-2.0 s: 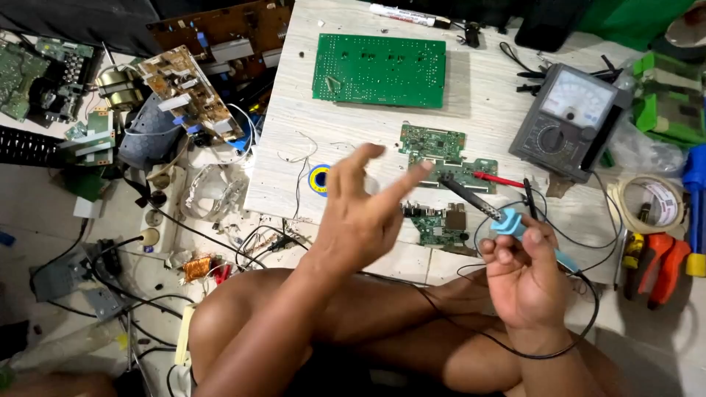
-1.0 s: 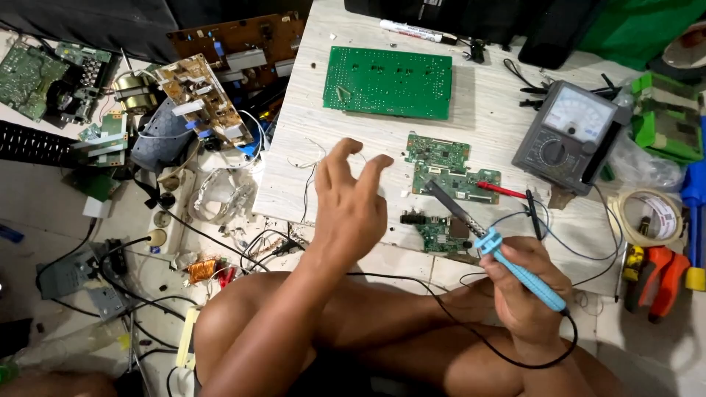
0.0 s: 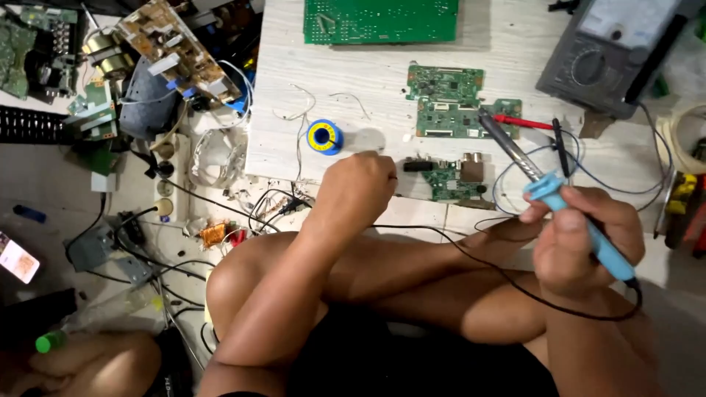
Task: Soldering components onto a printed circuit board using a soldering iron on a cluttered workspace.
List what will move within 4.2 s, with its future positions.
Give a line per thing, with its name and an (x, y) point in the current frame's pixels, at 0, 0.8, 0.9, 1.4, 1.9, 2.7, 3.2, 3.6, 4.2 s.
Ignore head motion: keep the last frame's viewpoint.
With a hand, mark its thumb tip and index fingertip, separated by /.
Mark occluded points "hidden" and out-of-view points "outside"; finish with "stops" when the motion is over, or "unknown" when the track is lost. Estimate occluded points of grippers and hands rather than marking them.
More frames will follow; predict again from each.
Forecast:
light blue soldering iron: (544, 189) (540, 179) (535, 179) (517, 185) (529, 184) (527, 182) (522, 185) (518, 189) (542, 200)
tiny black component with leads: (393, 178) (449, 185) (459, 187) (478, 207) (481, 209) (477, 211) (479, 210) (477, 211) (420, 153)
left hand: (386, 178)/(380, 185) (433, 171)/(434, 178) (452, 182)/(449, 191) (469, 205)/(468, 213) (466, 208)/(465, 214) (466, 211)/(466, 211) (468, 210)/(467, 208) (471, 213)/(469, 211) (415, 154)/(416, 156)
right hand: (567, 213)/(570, 195) (547, 215)/(547, 198) (521, 220)/(530, 206) (480, 218)/(507, 213) (484, 218)/(518, 212) (482, 218)/(518, 209) (486, 215)/(514, 211) (483, 213)/(503, 215) (547, 231)/(571, 209)

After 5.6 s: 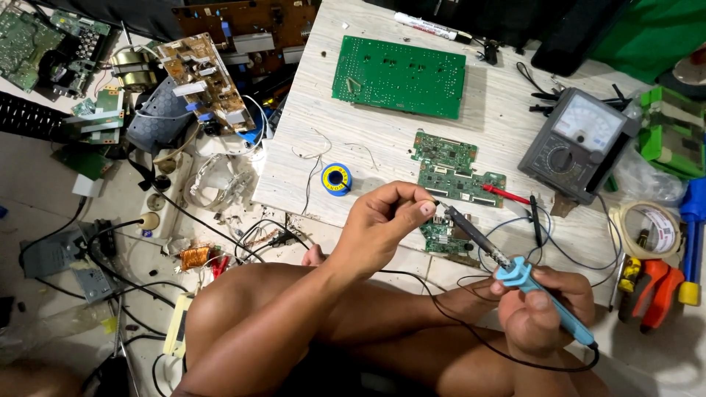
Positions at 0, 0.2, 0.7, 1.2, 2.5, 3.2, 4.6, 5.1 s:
light blue soldering iron: (514, 272) (513, 273) (512, 272) (509, 268) (531, 255) (519, 249) (530, 248) (531, 250)
tiny black component with leads: (436, 203) (436, 203) (436, 202) (434, 201) (478, 263) (476, 267) (486, 271) (484, 269)
left hand: (431, 206)/(431, 206) (431, 206)/(431, 207) (430, 205)/(430, 206) (430, 204)/(427, 205) (477, 265)/(478, 255) (471, 270)/(467, 260) (481, 273)/(481, 251) (481, 270)/(482, 260)
right hand: (535, 293)/(537, 281) (533, 293)/(537, 280) (532, 291)/(534, 279) (523, 288)/(531, 278) (483, 278)/(521, 281) (473, 274)/(506, 276) (490, 276)/(526, 275) (488, 275)/(523, 278)

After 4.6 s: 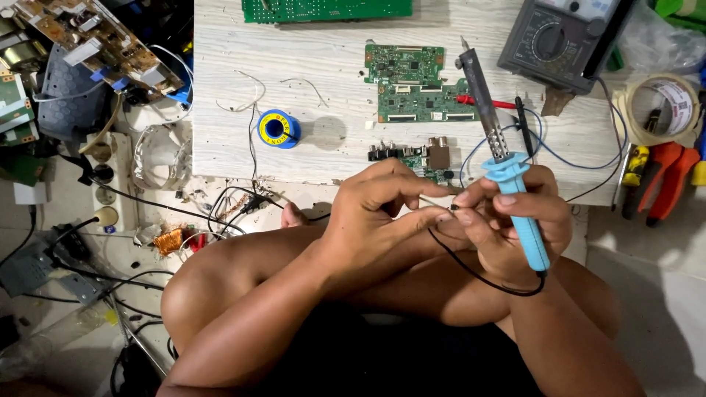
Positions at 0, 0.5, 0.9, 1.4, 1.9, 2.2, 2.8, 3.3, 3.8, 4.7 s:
light blue soldering iron: (505, 169) (506, 171) (502, 176) (503, 175) (515, 182) (498, 202) (496, 203) (505, 208) (506, 202) (485, 182)
tiny black component with leads: (453, 207) (450, 207) (449, 206) (445, 205) (384, 145) (371, 137) (376, 145) (377, 146) (379, 153) (399, 164)
left hand: (446, 213)/(442, 187) (444, 211)/(444, 199) (444, 210)/(444, 200) (439, 207)/(437, 200) (376, 150)/(376, 148) (362, 144)/(363, 143) (369, 150)/(369, 151) (368, 151)/(370, 153) (369, 157)/(366, 154) (391, 169)/(390, 169)
right hand: (462, 210)/(502, 203) (458, 210)/(498, 207) (457, 210)/(492, 210) (459, 209)/(492, 209) (516, 215)/(547, 189) (520, 222)/(526, 210) (512, 225)/(524, 207) (542, 224)/(542, 201) (532, 227)/(524, 200) (484, 218)/(485, 205)

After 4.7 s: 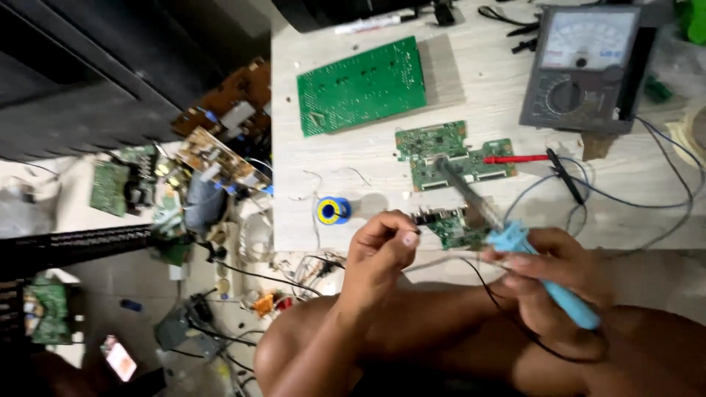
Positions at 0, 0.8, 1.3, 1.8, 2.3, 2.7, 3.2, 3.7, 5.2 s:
light blue soldering iron: (509, 238) (512, 224) (504, 228) (497, 233) (532, 241) (523, 258) (520, 262) (515, 262) (509, 258)
tiny black component with leads: (418, 232) (476, 254) (469, 255) (467, 259) (409, 220) (397, 217) (397, 219) (397, 219) (392, 213)
left hand: (412, 237)/(410, 236) (443, 250)/(448, 254) (464, 260)/(458, 248) (460, 263)/(458, 257) (402, 223)/(402, 223) (391, 222)/(392, 220) (391, 224)/(392, 224) (391, 224)/(392, 224) (384, 218)/(387, 218)
right hand: (515, 274)/(512, 260) (481, 258)/(500, 254) (481, 261)/(496, 259) (477, 264)/(490, 265) (561, 279)/(565, 239) (553, 276)/(551, 256) (549, 282)/(545, 264) (544, 283)/(541, 264) (537, 280)/(537, 262)

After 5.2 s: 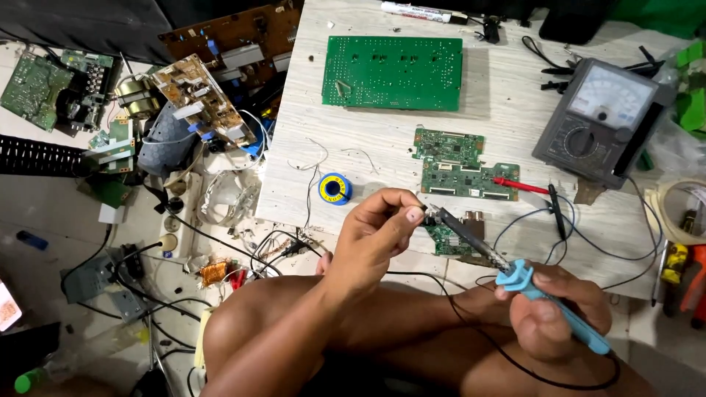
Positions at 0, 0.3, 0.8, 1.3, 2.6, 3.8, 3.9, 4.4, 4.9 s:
light blue soldering iron: (515, 277) (514, 276) (513, 275) (494, 246) (531, 254) (575, 251) (557, 245) (532, 238) (534, 235)
tiny black component with leads: (424, 207) (424, 207) (423, 207) hidden hidden (515, 281) (497, 273) (489, 279) (487, 274)
left hand: (416, 211)/(416, 212) (415, 209)/(418, 210) (415, 210)/(417, 210) (384, 184)/(386, 181) (372, 204)/(375, 189) (475, 270)/(460, 239) (481, 279)/(465, 246) (479, 276)/(474, 254) (493, 280)/(490, 261)
right hand: (542, 301)/(540, 286) (538, 303)/(539, 284) (539, 302)/(538, 285) (514, 267)/(513, 252) (566, 282)/(567, 288) (546, 286)/(563, 275) (519, 283)/(548, 271) (499, 282)/(534, 267) (503, 280)/(536, 264)

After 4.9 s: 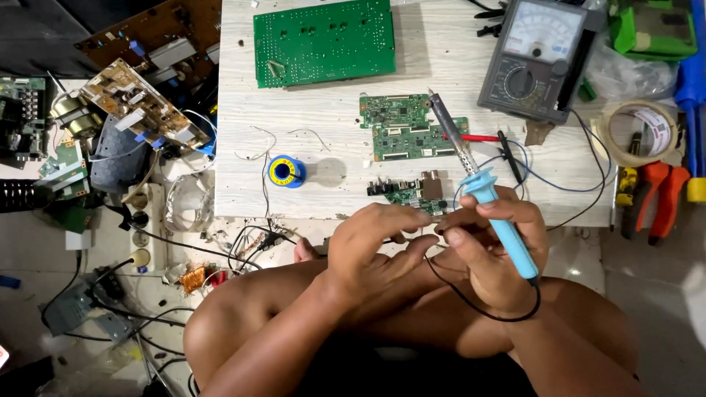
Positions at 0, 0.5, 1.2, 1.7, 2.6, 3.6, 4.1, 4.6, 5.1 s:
light blue soldering iron: (478, 184) (489, 183) (491, 202) (482, 204) (504, 211) (492, 250) (486, 253) stops
tiny black component with leads: (439, 230) (434, 226) (438, 233) (440, 236) (411, 212) (361, 196) stops
left hand: (435, 234)/(426, 216) (431, 230)/(430, 223) (434, 236)/(434, 230) (436, 241)/(436, 230) (402, 214)/(403, 212) (350, 198)/(357, 198) (354, 202)/(361, 201) stops
right hand: (455, 234)/(483, 212) (454, 230)/(489, 212) (448, 240)/(482, 234) (451, 240)/(476, 236) (475, 242)/(494, 244) (517, 271)/(522, 247) (509, 271)/(513, 250) stops

